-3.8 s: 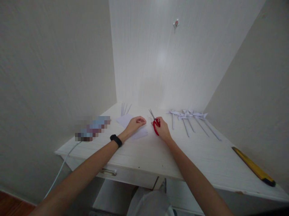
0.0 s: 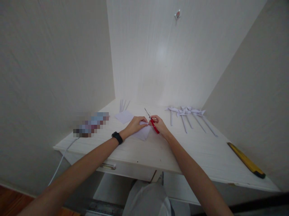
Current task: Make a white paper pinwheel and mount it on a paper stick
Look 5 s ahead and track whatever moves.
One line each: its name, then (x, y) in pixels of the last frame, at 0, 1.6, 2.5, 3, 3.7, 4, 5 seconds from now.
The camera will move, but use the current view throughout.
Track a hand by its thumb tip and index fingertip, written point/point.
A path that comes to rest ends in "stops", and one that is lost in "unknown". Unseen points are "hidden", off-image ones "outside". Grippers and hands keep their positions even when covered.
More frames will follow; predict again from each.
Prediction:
white paper square with slits: (143, 131) (139, 126) (143, 125) stops
left hand: (148, 125)/(148, 124) (146, 119)/(145, 118) (144, 118)/(144, 117) (144, 118)/(145, 117) stops

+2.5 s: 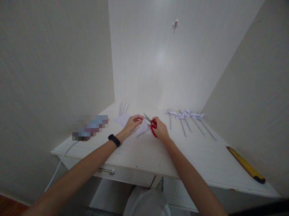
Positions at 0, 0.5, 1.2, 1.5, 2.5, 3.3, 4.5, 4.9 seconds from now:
white paper square with slits: (142, 128) (142, 128) (141, 128) (141, 127) (141, 127) (141, 127) (141, 130) (142, 134)
right hand: (151, 125)/(152, 121) (153, 126)/(151, 121) (153, 127)/(151, 122) (152, 126)/(151, 122) (153, 126)/(151, 121) (153, 126)/(151, 121) (157, 126)/(156, 122) (155, 128)/(155, 124)

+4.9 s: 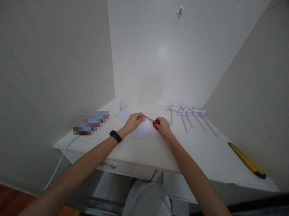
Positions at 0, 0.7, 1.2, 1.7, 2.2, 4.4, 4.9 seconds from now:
white paper square with slits: (143, 130) (145, 130) (147, 134) (147, 135) (145, 135) (149, 134) (148, 135)
left hand: (145, 119)/(146, 119) (145, 119)/(145, 120) (147, 124)/(149, 121) stops
right hand: (156, 124)/(156, 120) (157, 117)/(155, 118) (147, 125)/(148, 122) stops

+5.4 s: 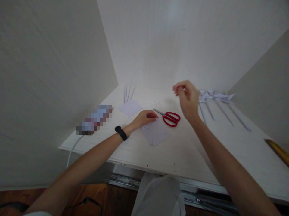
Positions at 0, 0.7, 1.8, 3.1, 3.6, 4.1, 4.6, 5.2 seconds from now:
white paper square with slits: (156, 131) (154, 130) (156, 117) (154, 114) stops
left hand: (156, 120)/(158, 118) (158, 118)/(157, 112) (155, 113)/(155, 108) (156, 113)/(151, 104) (155, 111)/(150, 104) (155, 112)/(149, 102) stops
right hand: (173, 92)/(167, 93) (158, 116)/(157, 116) (164, 108)/(160, 108) (161, 113)/(158, 112) (160, 114)/(156, 112) (162, 110)/(160, 107) stops

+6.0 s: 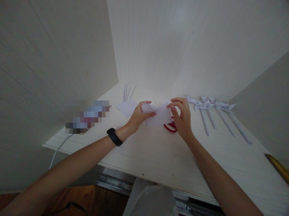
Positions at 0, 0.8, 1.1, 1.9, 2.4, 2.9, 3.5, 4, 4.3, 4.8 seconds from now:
right hand: (171, 106)/(168, 107) (166, 117)/(160, 110) (163, 116)/(161, 109) (161, 114)/(162, 110) stops

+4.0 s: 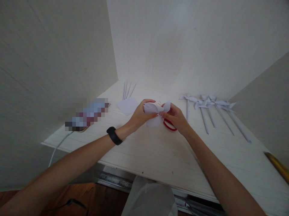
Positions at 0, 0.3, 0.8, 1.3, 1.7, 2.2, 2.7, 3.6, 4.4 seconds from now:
white paper square with slits: (158, 112) (157, 112) (158, 111) (158, 112) (159, 112) (159, 112) (156, 110) (151, 107) (151, 107)
left hand: (159, 114)/(154, 102) (159, 114)/(155, 102) (159, 115)/(156, 102) (160, 114)/(156, 102) (160, 115)/(157, 102) (160, 114)/(157, 102) (155, 108)/(152, 100) (153, 107)/(152, 104) (154, 106)/(151, 101)
right hand: (160, 113)/(162, 109) (160, 113)/(162, 109) (161, 113)/(162, 108) (160, 113)/(162, 109) (162, 113)/(164, 109) (163, 113)/(164, 108) (162, 116)/(168, 107) (152, 121)/(152, 120) (156, 117)/(156, 116)

